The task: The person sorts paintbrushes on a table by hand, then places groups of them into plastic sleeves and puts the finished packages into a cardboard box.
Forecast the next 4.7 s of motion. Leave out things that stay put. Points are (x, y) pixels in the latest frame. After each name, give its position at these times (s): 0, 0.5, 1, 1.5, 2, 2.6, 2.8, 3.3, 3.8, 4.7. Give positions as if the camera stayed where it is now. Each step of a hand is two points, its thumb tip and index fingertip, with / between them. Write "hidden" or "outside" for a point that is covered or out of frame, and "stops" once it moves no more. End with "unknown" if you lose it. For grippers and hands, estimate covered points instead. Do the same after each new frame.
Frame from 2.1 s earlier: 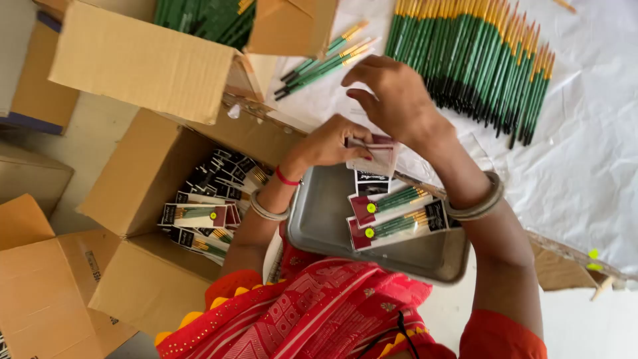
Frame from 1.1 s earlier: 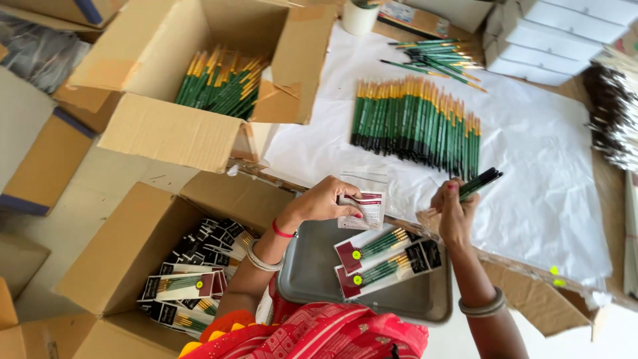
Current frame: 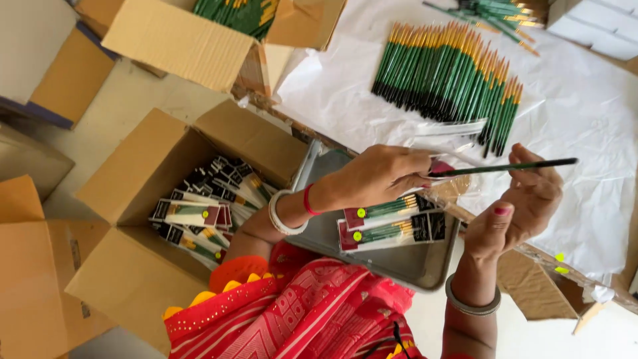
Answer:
printed plastic brush sleeve: (439, 172) (441, 178) (426, 207) (415, 190) (403, 166) (430, 186) (448, 188) (407, 181) (402, 171) hidden
printed plastic brush sleeve: (358, 173) (358, 173) (358, 173) (358, 173) (358, 173) (358, 173) (358, 173) (358, 173) (358, 173) (411, 165)
left hand: (427, 186)/(417, 173) (432, 193)/(425, 180) (433, 195)/(444, 169) (415, 168)/(426, 161) (399, 166)/(410, 149) (411, 183)/(428, 167) (422, 187)/(444, 170) (400, 165)/(406, 156) (402, 127)/(407, 124) (405, 186)/(421, 177)
right hand: (499, 200)/(524, 168) (443, 199)/(452, 167) (410, 220)/(414, 208) (428, 206)/(421, 217) (411, 156)/(420, 142) (592, 206)/(588, 203) (478, 201)/(486, 185) (450, 173)/(456, 174) (454, 139)/(444, 133) (392, 227)/(411, 183)

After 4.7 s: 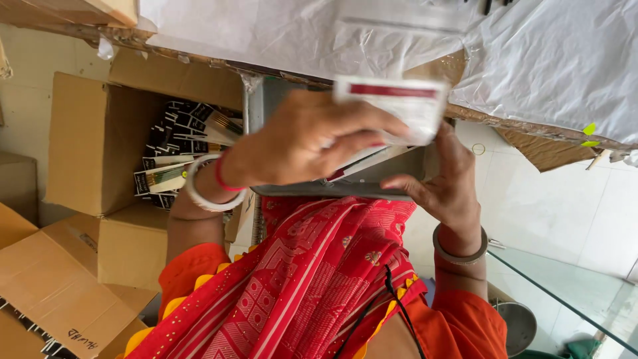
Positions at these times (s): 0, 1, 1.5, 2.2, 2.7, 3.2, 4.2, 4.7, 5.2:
printed plastic brush sleeve: (391, 108) hidden hidden (447, 194) (363, 160) (380, 48) (353, 57) (352, 115) (352, 115)
bunch of packaged brush sets: (364, 162) (427, 198) (163, 59) (157, 195) stops
bunch of green paintbrushes: hidden hidden hidden hidden hidden hidden (517, 31) (413, 21) (407, 15)
left hand: (383, 142)/(401, 129) (394, 194)/(405, 182) (199, 100)/(184, 97) (197, 134)/(179, 128) (338, 135)/(313, 96) (348, 21)/outside (353, 32)/outside (394, 8)/outside (412, 12)/outside

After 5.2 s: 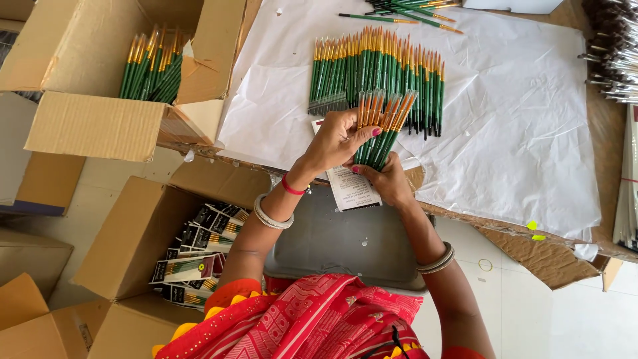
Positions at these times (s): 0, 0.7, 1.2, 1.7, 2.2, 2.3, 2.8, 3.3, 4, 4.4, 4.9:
printed plastic brush sleeve: (349, 182) (349, 182) (349, 182) (349, 182) (349, 182) (349, 182) (349, 182) (343, 166) (348, 155) (353, 175) (364, 211)
bunch of green paintbrushes: (377, 132) (377, 134) (373, 127) (339, 129) (362, 121) (374, 126) (454, 149) (553, 186) (393, 194) (411, 200) (418, 196)
few green paintbrushes: hidden hidden hidden (440, 144) (465, 112) (462, 132) stops
left hand: (378, 130)/(382, 121) (378, 135)/(382, 125) (375, 135)/(378, 124) (357, 132)/(350, 152) (371, 140)/(359, 159) (375, 147)/(364, 160) (390, 163)/(384, 154) (380, 207)/(378, 177) (354, 208)/(370, 179) (350, 190)/(364, 189) (352, 237)/(365, 230)
right hand: (356, 167)/(350, 160) (356, 169)/(351, 162) (354, 166)/(356, 169) (401, 145)/(392, 142) (448, 144)/(460, 128) (394, 166)/(384, 150) (445, 142)/(452, 151) (512, 169)/(505, 199) (382, 200)/(391, 205) (393, 203)/(388, 212) (386, 199)/(382, 206)

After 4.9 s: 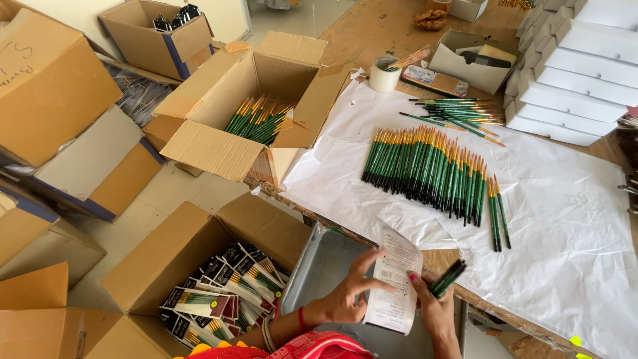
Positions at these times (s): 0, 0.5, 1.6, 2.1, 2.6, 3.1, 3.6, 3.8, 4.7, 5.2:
printed plastic brush sleeve: (395, 279) (410, 294) (414, 280) (414, 263) (388, 258) (362, 318) stops
bunch of green paintbrushes: (444, 281) (460, 304) (461, 266) (411, 258) hidden hidden hidden hidden hidden hidden
left hand: (377, 306)/(393, 299) (406, 298)/(417, 281) (422, 300)/(420, 285) (417, 278)/(405, 264) (409, 273)/(395, 265) outside outside outside outside (614, 324)/(617, 322)
right hand: (412, 278)/(407, 285) (421, 295)/(418, 289) (433, 264)/(435, 277) (426, 276)/(451, 232) (381, 295)/(396, 252) (372, 302)/(382, 277) outside/(366, 353) outside/(373, 357) unknown

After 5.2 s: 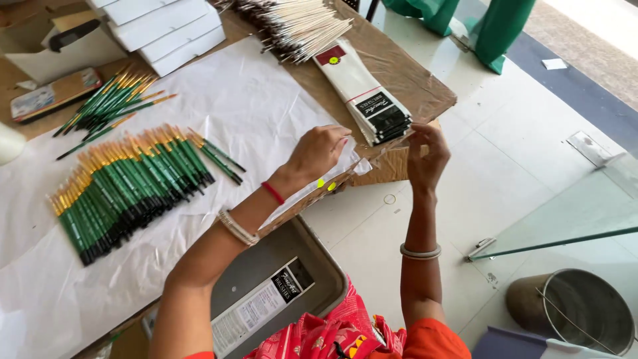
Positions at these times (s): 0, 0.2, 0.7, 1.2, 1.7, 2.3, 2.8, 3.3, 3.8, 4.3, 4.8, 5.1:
bunch of green paintbrushes: hidden hidden hidden hidden hidden (235, 119) (140, 196) (124, 188) (127, 182) stops
left hand: (347, 140)/(349, 135) (387, 132)/(383, 115) (374, 127)/(383, 108) (208, 138)/(202, 123) (72, 183)/(83, 192) (88, 174)/(75, 181) (30, 209)/(87, 173) (106, 181)/(113, 167) (105, 177)/(107, 167) (115, 177)/(114, 171) (104, 179)/(107, 171) (103, 179)/(103, 174)
right hand: (414, 135)/(413, 126) (401, 146)/(396, 136) (403, 149)/(395, 139) (397, 134)/(395, 124) (213, 122)/(240, 122) (209, 109)/(220, 106) (140, 227)/(132, 227) (149, 224)/(135, 222) (152, 219)/(139, 214) (149, 219)/(139, 214) (156, 216)/(154, 205) (158, 215)/(154, 205)

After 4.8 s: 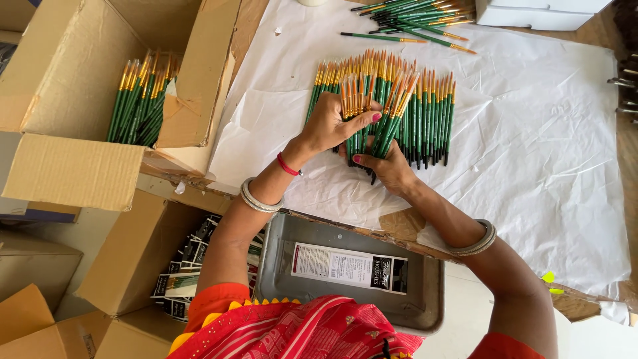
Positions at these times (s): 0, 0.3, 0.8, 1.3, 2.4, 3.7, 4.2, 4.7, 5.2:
bunch of green paintbrushes: (375, 122) (376, 121) (376, 123) (392, 122) (352, 136) (337, 159) (288, 157) (281, 164) (280, 160)
small bunch of green paintbrushes: hidden hidden hidden (317, 125) (248, 130) stops
bunch of green paintbrushes: hidden hidden hidden hidden hidden hidden (459, 118) (451, 119) (498, 120)
left hand: (375, 116)/(378, 110) (379, 118)/(377, 111) (375, 123)/(372, 116) (326, 130)/(310, 133) (360, 124)/(368, 115) (345, 173)/(340, 171) (302, 168)/(287, 147) (293, 167)/(279, 146) (229, 169)/(240, 146)
right hand: (356, 160)/(362, 152) (356, 160)/(363, 151) (357, 163)/(355, 155) (378, 148)/(370, 153) (345, 173)/(338, 165) (390, 133)/(377, 137) (464, 103)/(481, 112) (437, 119)/(467, 114) (485, 120)/(504, 129)

